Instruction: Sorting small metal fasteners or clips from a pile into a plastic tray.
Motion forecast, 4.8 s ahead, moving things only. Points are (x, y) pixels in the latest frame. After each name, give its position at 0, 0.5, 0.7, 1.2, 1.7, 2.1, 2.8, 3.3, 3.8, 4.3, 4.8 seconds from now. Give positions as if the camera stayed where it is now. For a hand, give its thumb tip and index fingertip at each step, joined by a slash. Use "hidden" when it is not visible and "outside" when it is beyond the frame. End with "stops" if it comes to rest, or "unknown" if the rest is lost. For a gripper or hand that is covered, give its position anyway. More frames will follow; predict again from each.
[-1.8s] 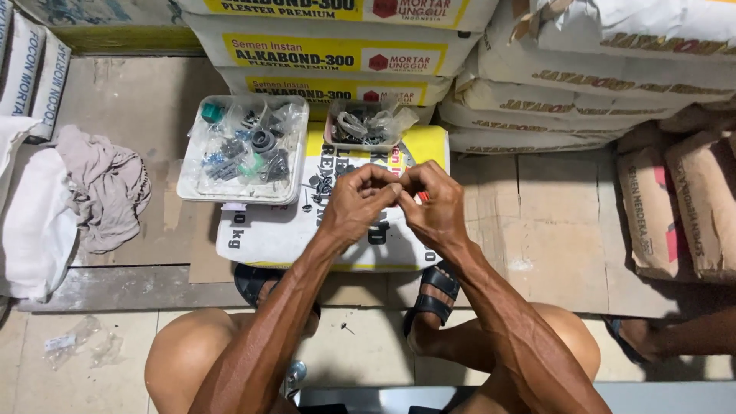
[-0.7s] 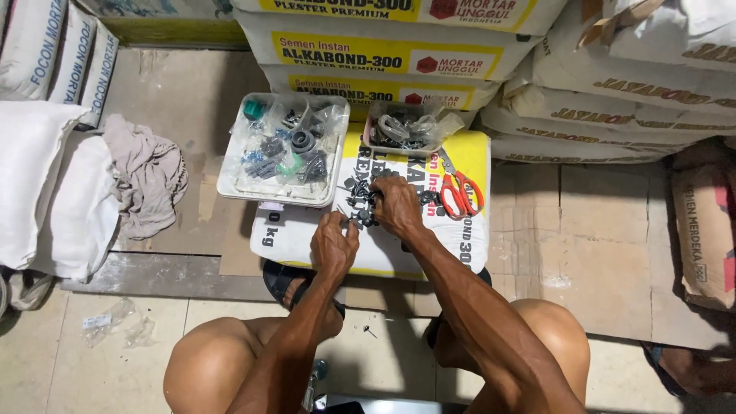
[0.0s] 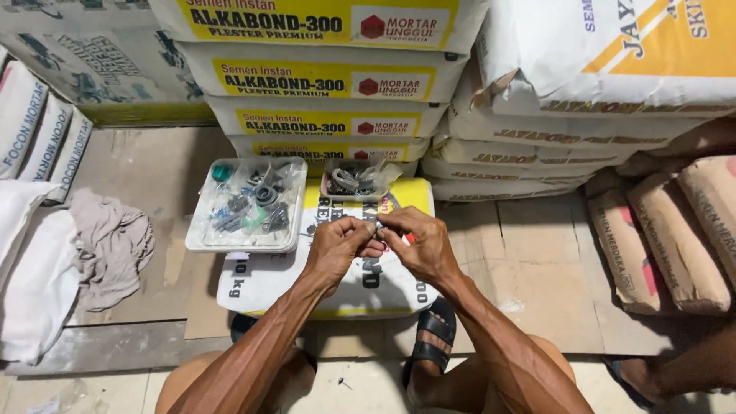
left hand: (374, 225)/(377, 232) (367, 227)/(365, 231) (368, 231)/(365, 234) (365, 244)/(365, 246) (367, 234)/(370, 237) (363, 235)/(366, 236) (357, 229)/(360, 229) (360, 230)/(361, 233) (342, 257)/(342, 262) (372, 251)/(371, 243) (364, 250)/(365, 252)
right hand: (383, 232)/(377, 217) (377, 234)/(380, 235) (371, 234)/(367, 228) (373, 242)/(376, 242) (383, 235)/(382, 236) (375, 234)/(376, 230) (372, 230)/(372, 226) (373, 231)/(378, 227) (412, 214)/(412, 213) (419, 219)/(417, 217) (414, 234)/(409, 226)

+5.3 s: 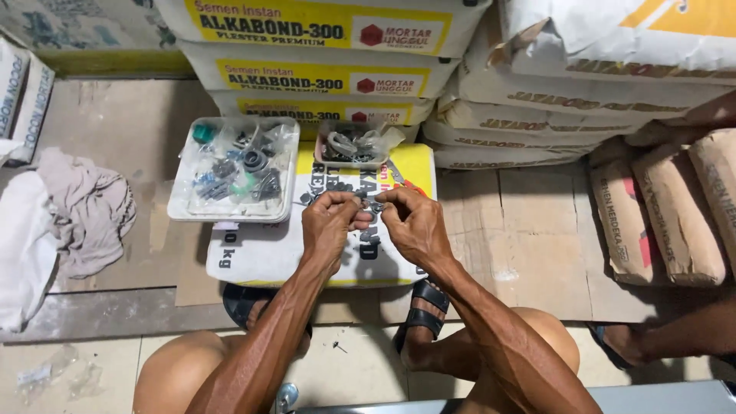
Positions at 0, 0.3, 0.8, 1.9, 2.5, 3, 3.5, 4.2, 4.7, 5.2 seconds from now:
small dark metal fastener: (368, 201) (373, 206) (379, 206) (380, 208) (376, 200) (369, 197) (370, 195) (365, 205) (362, 216) (372, 216)
left hand: (359, 202)/(356, 199) (363, 201)/(359, 199) (371, 203)/(365, 200) (373, 210)/(382, 209) (363, 202)/(366, 197) (359, 198)/(361, 198) (372, 192)/(370, 196) (361, 201)/(363, 208) (350, 218)/(352, 220) (371, 214)/(371, 214)
right hand: (389, 210)/(376, 201) (386, 205)/(379, 199) (388, 204)/(383, 199) (385, 211)/(381, 215) (377, 207)/(374, 185) (374, 199)/(378, 179) (370, 200)/(372, 190) (366, 210)/(367, 201) (372, 224)/(364, 213) (376, 220)/(376, 218)

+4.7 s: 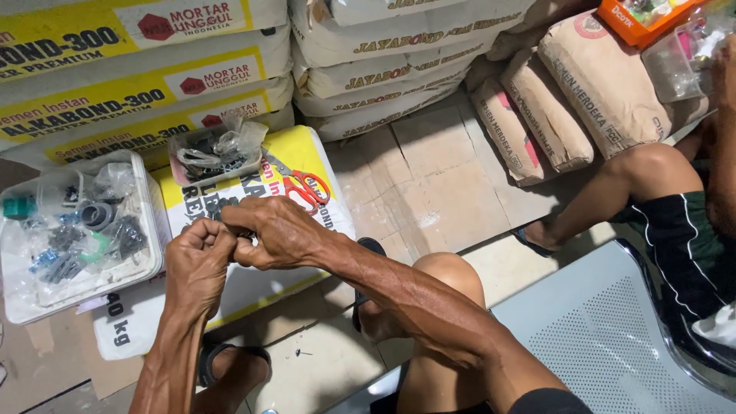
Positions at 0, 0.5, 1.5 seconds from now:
left hand: (227, 238)/(229, 239) (239, 228)/(241, 227) (233, 247)/(234, 253)
right hand: (242, 240)/(227, 232) (249, 232)/(245, 231) (280, 208)/(276, 206)

